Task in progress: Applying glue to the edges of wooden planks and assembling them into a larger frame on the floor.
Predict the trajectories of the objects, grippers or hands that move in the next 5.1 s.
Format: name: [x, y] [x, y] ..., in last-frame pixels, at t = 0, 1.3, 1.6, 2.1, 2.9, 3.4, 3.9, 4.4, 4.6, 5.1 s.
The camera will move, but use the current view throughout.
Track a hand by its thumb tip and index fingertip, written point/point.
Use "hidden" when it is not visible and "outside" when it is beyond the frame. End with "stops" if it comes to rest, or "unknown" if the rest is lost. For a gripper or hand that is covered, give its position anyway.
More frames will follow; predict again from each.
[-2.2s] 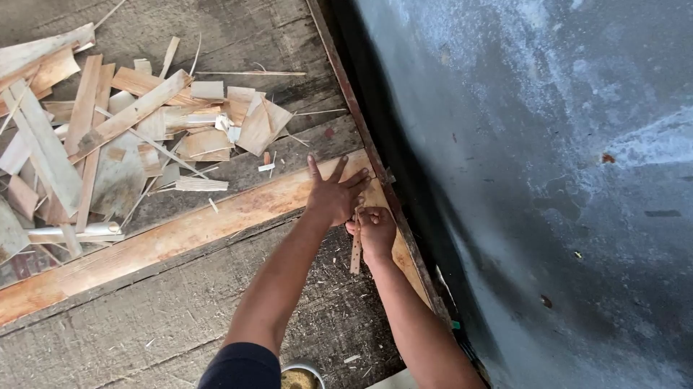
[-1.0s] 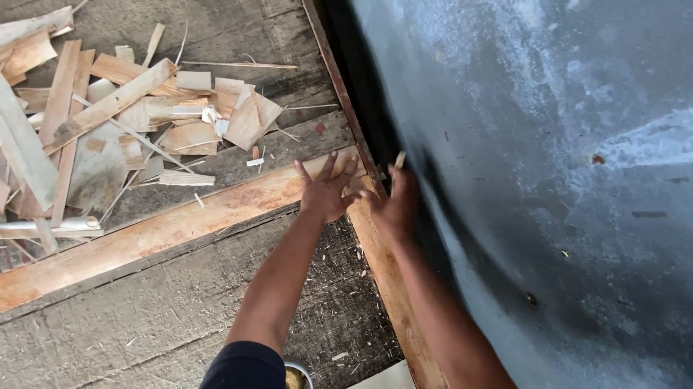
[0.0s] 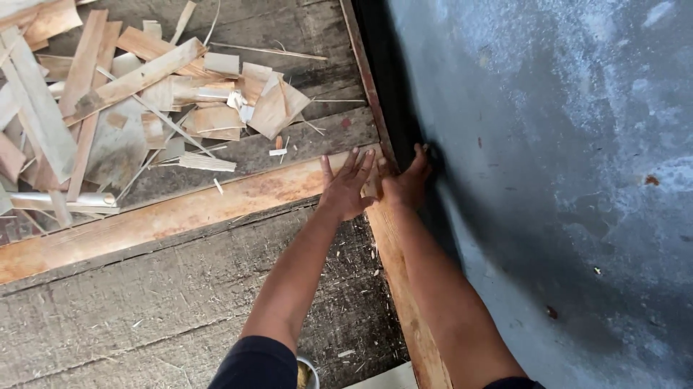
small plastic cup with yellow sponge: [305, 375] [305, 375] [305, 375] [285, 387] outside outside outside outside outside outside
brown perforated paper tape strip: hidden outside outside [308, 388] outside outside outside outside outside outside
left hand: [374, 200]/[372, 148] outside outside outside/[250, 383] outside outside outside outside outside outside
right hand: [383, 160]/[418, 146] outside/[320, 363] outside outside outside outside outside outside outside outside

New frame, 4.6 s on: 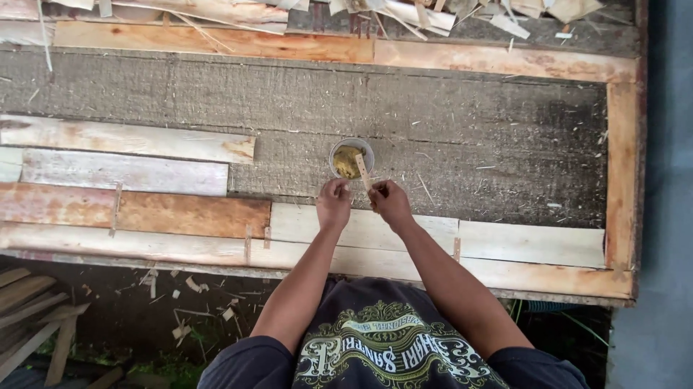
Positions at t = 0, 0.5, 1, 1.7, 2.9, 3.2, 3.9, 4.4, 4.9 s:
brown perforated paper tape strip: [365, 176] [358, 167] [358, 165] [371, 186] [379, 50] [381, 49] [386, 54] stops
left hand: [346, 188]/[348, 182] [343, 191]/[355, 165] [358, 202]/[361, 168] [350, 195]/[359, 165] [362, 60]/[365, 45] [371, 70]/[369, 52] [382, 80]/[380, 50] [385, 77]/[380, 48] [389, 86]/[378, 53]
right hand: [372, 191]/[374, 188] [365, 180]/[377, 179] [363, 177]/[372, 183] [380, 191]/[382, 199] [391, 50]/[390, 57] [393, 43]/[391, 49] [399, 57]/[396, 59] stops

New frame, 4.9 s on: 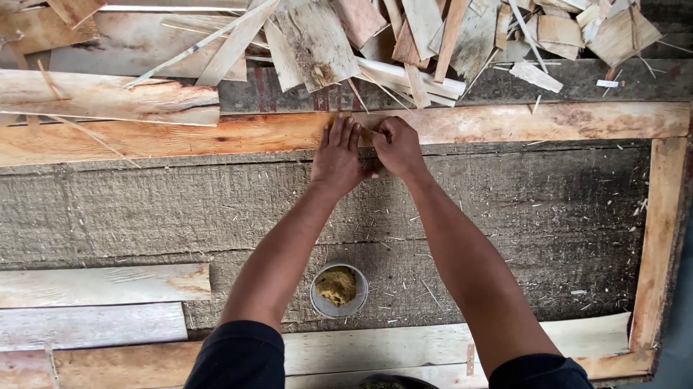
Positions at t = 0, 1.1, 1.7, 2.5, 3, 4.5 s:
brown perforated paper tape strip: [368, 132] [369, 133] [382, 122] [383, 115] [384, 119] [347, 306]
left hand: [377, 177]/[357, 127] [378, 181]/[363, 126] [372, 183]/[363, 130] [359, 170]/[350, 121] [354, 168]/[350, 121] [341, 294]/[343, 285]
right hand: [381, 136]/[378, 139] [376, 142]/[374, 138] [369, 127]/[385, 121] [363, 130]/[389, 112] [365, 133]/[389, 114] [349, 309]/[350, 308]

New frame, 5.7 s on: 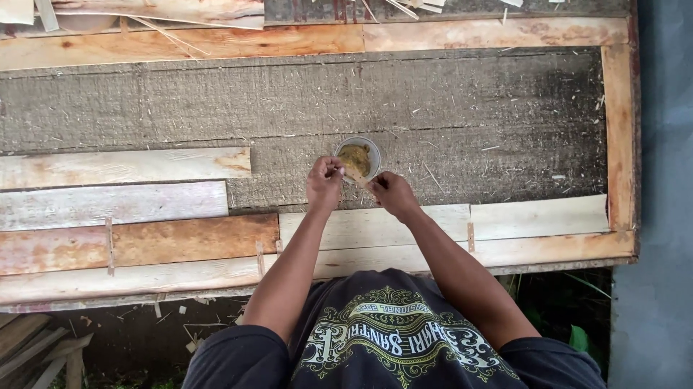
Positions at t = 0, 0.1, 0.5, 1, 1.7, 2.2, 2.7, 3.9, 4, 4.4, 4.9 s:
brown perforated paper tape strip: [358, 178] [359, 171] [367, 169] [366, 166] [392, 143] [370, 67] [366, 26] [369, 35] [369, 37] [370, 37] [369, 43]
left hand: [342, 172]/[341, 163] [338, 164]/[340, 151] [356, 183]/[364, 159] [376, 197]/[368, 165] [383, 172]/[372, 148] [356, 75]/[354, 75] [360, 52]/[359, 28] [354, 54]/[370, 27] [361, 62]/[370, 35] [370, 71]/[369, 39] [368, 69]/[363, 36]
right hand: [372, 184]/[373, 186] [370, 178]/[372, 180] [374, 172]/[383, 172] [372, 171]/[384, 171] [411, 153]/[409, 156] [387, 65]/[387, 68] [381, 30]/[378, 33] [378, 35]/[378, 31] stops

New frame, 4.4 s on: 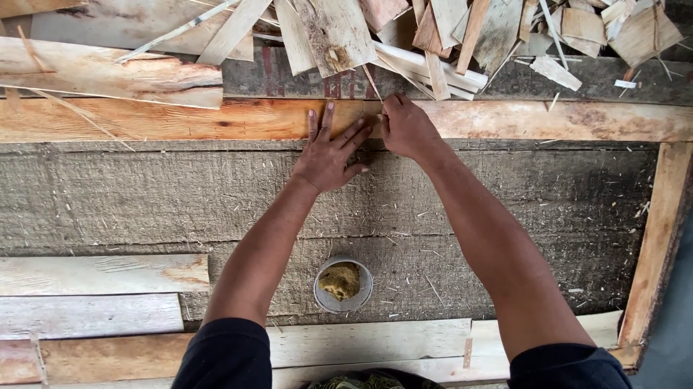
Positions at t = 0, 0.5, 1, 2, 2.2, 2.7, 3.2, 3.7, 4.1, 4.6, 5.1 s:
brown perforated paper tape strip: [374, 118] [372, 118] [369, 118] hidden hidden hidden hidden [379, 110] [384, 107] [422, 143] [364, 269]
left hand: [370, 167]/[372, 125] [367, 159]/[364, 120] [364, 155]/[359, 123] [364, 119]/[344, 102] [366, 117]/[347, 104] [367, 115]/[351, 105] [355, 115]/[344, 103] [363, 121]/[344, 103] [360, 121]/[349, 106] [318, 145]/[317, 126] [305, 283]/[305, 273]
right hand: [384, 114]/[383, 107] [382, 115]/[384, 105] [381, 117]/[385, 102] [385, 123]/[385, 103] [383, 131]/[384, 116] [381, 146]/[382, 141] [370, 119]/[397, 110] [379, 118]/[398, 108] [379, 123]/[400, 112] [417, 136]/[417, 136] [374, 274]/[376, 273]

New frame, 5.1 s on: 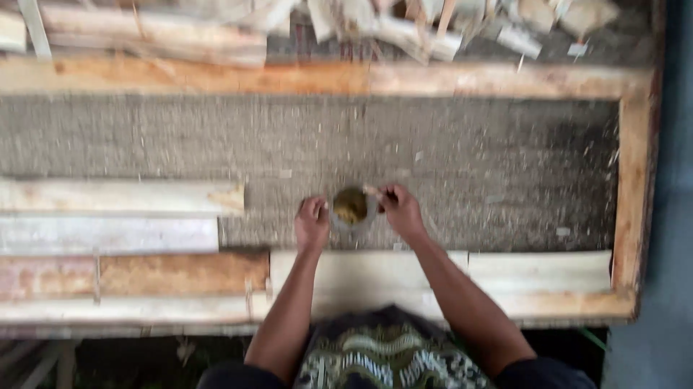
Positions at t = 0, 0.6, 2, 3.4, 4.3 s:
brown perforated paper tape strip: [372, 192] hidden [355, 197] [371, 69] [372, 70]
left hand: [323, 205]/[323, 199] [341, 202]/[325, 187] [350, 200]/[344, 195] [358, 73]/[359, 66] [357, 69]/[356, 67]
right hand: [381, 195]/[383, 196] [359, 201]/[358, 189] [356, 199]/[373, 186] [381, 64]/[386, 65] [379, 64]/[388, 65]

